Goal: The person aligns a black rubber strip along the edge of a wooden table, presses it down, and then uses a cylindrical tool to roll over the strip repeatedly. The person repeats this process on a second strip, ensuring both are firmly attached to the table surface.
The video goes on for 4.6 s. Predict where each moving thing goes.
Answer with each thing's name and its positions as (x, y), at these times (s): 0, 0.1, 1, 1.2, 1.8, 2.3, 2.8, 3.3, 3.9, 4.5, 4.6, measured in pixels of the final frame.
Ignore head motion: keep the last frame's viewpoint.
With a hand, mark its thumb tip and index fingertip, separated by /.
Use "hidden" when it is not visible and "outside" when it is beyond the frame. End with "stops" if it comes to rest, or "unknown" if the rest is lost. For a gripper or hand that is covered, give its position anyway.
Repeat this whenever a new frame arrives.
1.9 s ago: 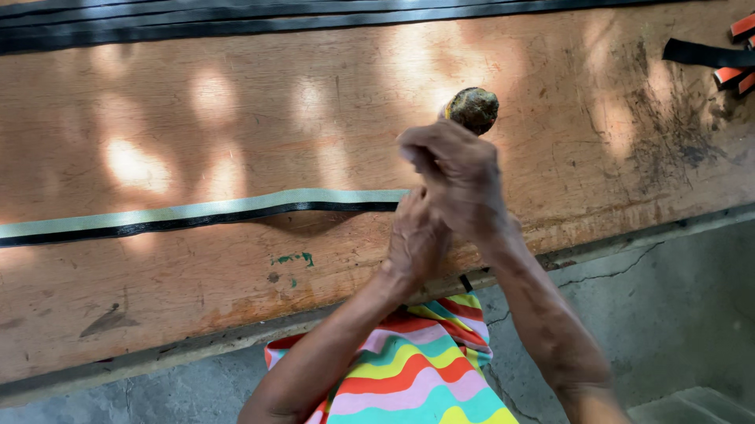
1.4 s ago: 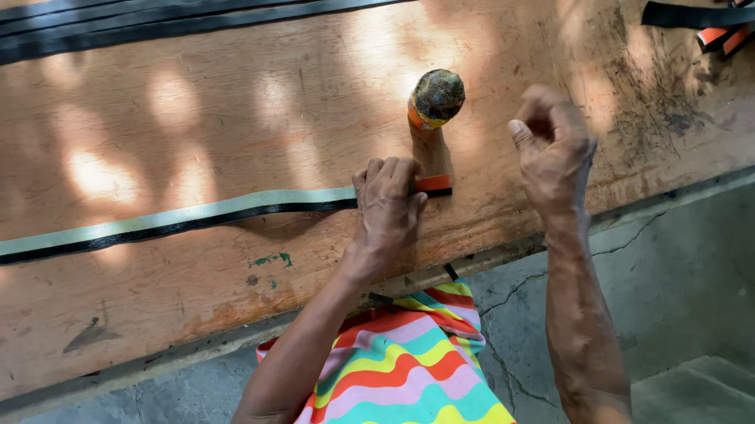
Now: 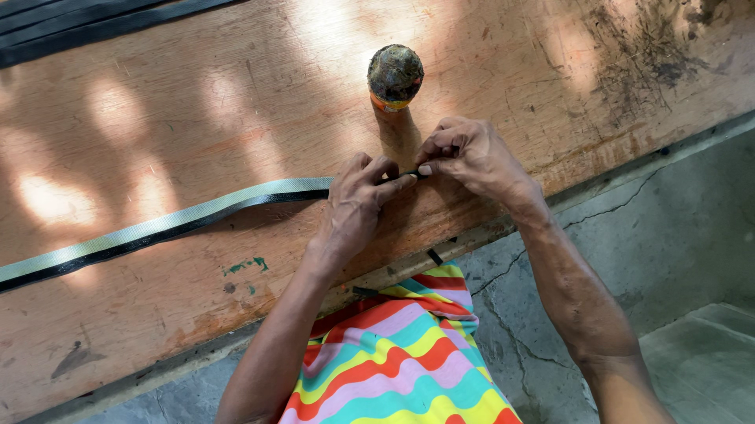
long black strip with pale green backing: (224, 206) (223, 207) (221, 208) (214, 217) (214, 217) (212, 216) (205, 221) (201, 220) (195, 222) stops
left hand: (386, 192)/(415, 177) (387, 193)/(414, 178) (390, 208)/(410, 180) (380, 206)/(399, 183) (354, 207)/(383, 194) (356, 210)/(381, 190) (341, 206)/(364, 199) (330, 213)/(361, 196) (319, 215)/(340, 201) (316, 217)/(331, 198) (306, 215)/(318, 202)
right hand: (420, 173)/(420, 160) (420, 173)/(420, 160) (432, 184)/(421, 172) (441, 193)/(421, 178) (435, 194)/(420, 182) (420, 218)/(397, 193) (424, 218)/(408, 205) (408, 220)/(380, 191) (400, 217)/(385, 201) (386, 225)/(359, 198) (391, 226)/(363, 203)

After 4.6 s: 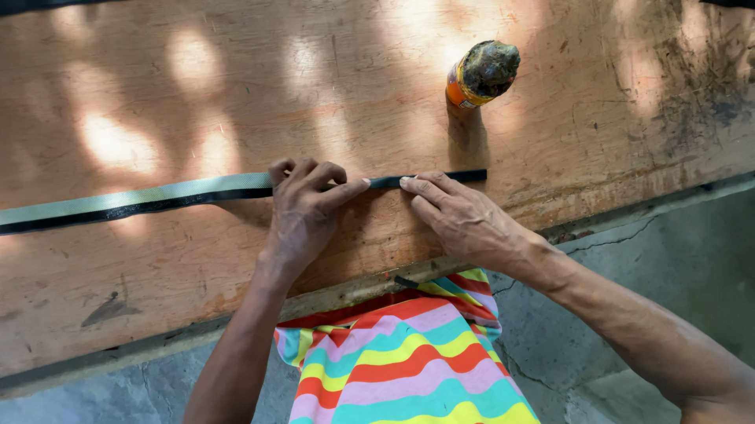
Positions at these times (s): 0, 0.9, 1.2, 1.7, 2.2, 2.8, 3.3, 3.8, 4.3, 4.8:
long black strip with pale green backing: (242, 186) (230, 187) (222, 188) (219, 185) (212, 186) (182, 188) (172, 191) (133, 197) (131, 201) (88, 210)
left hand: (354, 195)/(371, 183) (330, 202)/(362, 188) (330, 200)/(348, 186) (319, 202)/(333, 190) (310, 202)/(333, 189) (277, 201)/(293, 193) (275, 203)/(290, 194) (249, 205)/(255, 194) (243, 203)/(255, 197) (211, 198)/(216, 194)
right hand: (436, 220)/(412, 192) (424, 223)/(391, 186) (410, 226)/(388, 202) (405, 219)/(386, 199) (384, 225)/(356, 189) (375, 225)/(352, 202) (353, 222)/(320, 190) (347, 227)/(317, 204) (319, 226)/(284, 193) (298, 228)/(279, 208)

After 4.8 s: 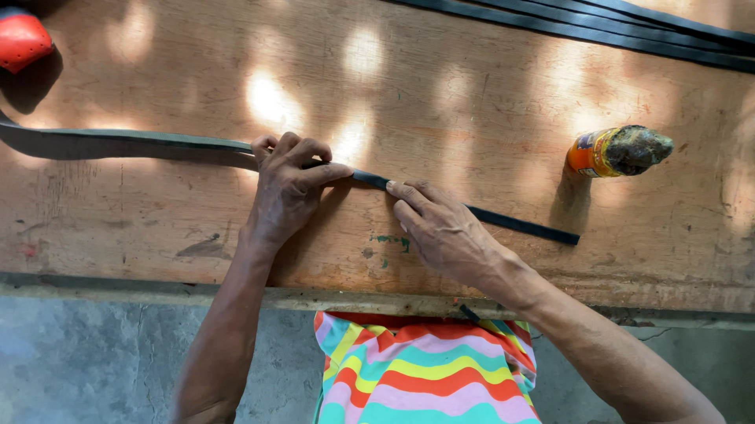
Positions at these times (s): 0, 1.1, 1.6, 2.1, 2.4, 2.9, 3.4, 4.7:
long black strip with pale green backing: (245, 151) (251, 157) (395, 179) (434, 182) (434, 185) (427, 191) (410, 178) (385, 176)
left hand: (342, 175)/(351, 173) (347, 184)/(354, 179) (470, 217)/(500, 215) (470, 225)/(513, 225) (467, 224)/(507, 225) (475, 226)/(511, 222) (472, 217)/(491, 218) (436, 215)/(466, 217)
right hand: (409, 227)/(400, 203) (391, 215)/(375, 193) (567, 235)/(556, 222) (559, 244)/(556, 230) (555, 243)/(553, 227) (536, 260)/(523, 229) (537, 257)/(525, 232) (519, 259)/(503, 225)

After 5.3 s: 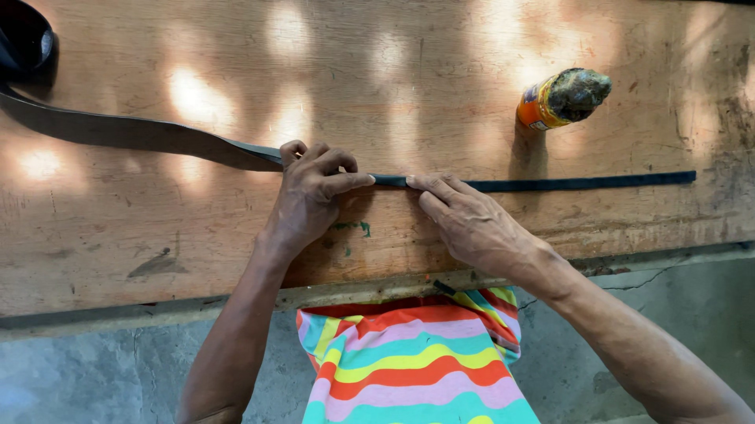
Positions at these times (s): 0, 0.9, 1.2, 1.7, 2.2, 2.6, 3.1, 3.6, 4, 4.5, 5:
long black strip with pale green backing: (383, 180) (346, 177) (344, 179) (336, 181) (307, 177) (302, 180) (283, 182) (273, 179) (270, 177) (314, 180) (389, 178)
left hand: (345, 188)/(370, 184) (316, 192)/(336, 180) (312, 189)/(331, 182) (313, 191)/(328, 185) (269, 189)/(290, 182) (270, 191)/(286, 183) (258, 186)/(266, 183) (252, 187)/(252, 182) (252, 187)/(253, 184) (259, 192)/(275, 189) (454, 205)/(477, 189)
right hand: (443, 222)/(422, 198) (402, 221)/(391, 198) (401, 222)/(390, 203) (386, 217)/(357, 179) (370, 215)/(353, 195) (356, 217)/(336, 189) (336, 217)/(311, 193) (337, 213)/(311, 193) (329, 204)/(295, 180) (414, 201)/(393, 182) (535, 202)/(524, 185)

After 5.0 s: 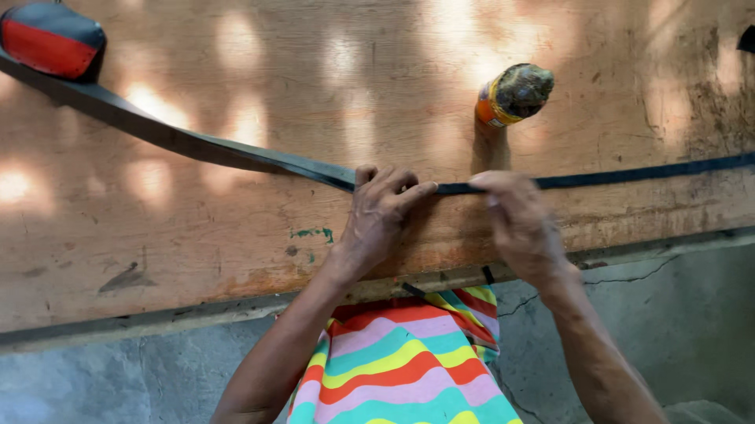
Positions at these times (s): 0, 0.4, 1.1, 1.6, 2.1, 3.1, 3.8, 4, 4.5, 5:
long black strip with pale green backing: (347, 179) (435, 186) (417, 185) (410, 186) (406, 187) (382, 187) (356, 188) (353, 190) (329, 189) (315, 190)
left hand: (415, 203)/(435, 186) (386, 198)/(424, 189) (385, 202)/(418, 191) (378, 198)/(395, 192) (367, 197)/(393, 194) (340, 201)/(368, 194) (329, 207)/(338, 193) (322, 202)/(337, 193) (311, 203)/(329, 193) (284, 204)/(296, 193)
right hand: (493, 196)/(479, 180) (474, 201)/(458, 185) (457, 214)/(434, 185) (457, 216)/(435, 197) (447, 215)/(425, 188) (435, 220)/(404, 194) (402, 220)/(383, 200) (399, 221)/(384, 203) (363, 225)/(343, 197) (362, 223)/(347, 206)

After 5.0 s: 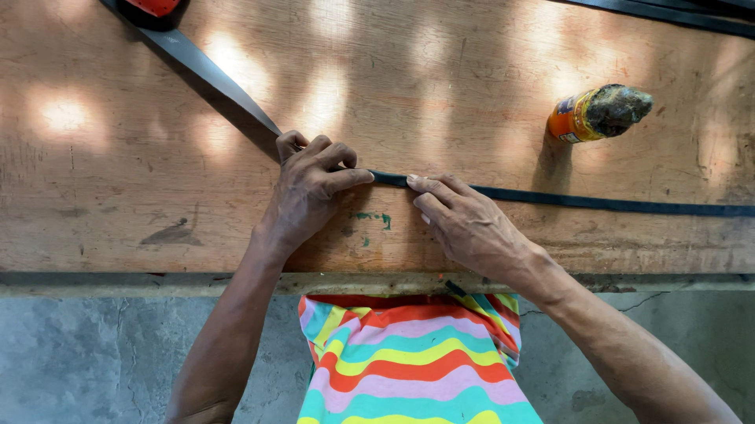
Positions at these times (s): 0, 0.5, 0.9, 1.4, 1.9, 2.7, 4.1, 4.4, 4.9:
long black strip with pale green backing: (389, 179) (377, 177) (356, 175) (343, 172) (332, 168) (393, 182) (498, 199) (486, 193) (478, 196)
left hand: (352, 187)/(370, 179) (350, 182)/(367, 179) (324, 181)/(334, 174) (321, 178)/(333, 176) (305, 175)/(314, 170) (301, 172)/(325, 153) (447, 203)/(485, 202) (451, 204)/(484, 199) (432, 201)/(459, 198)
right hand: (430, 220)/(419, 201) (410, 217)/(390, 183) (397, 218)/(385, 192) (381, 212)/(363, 178) (376, 211)/(355, 187) (501, 206)/(482, 187) (526, 228)/(519, 195) (510, 238)/(497, 204) (518, 236)/(502, 208)

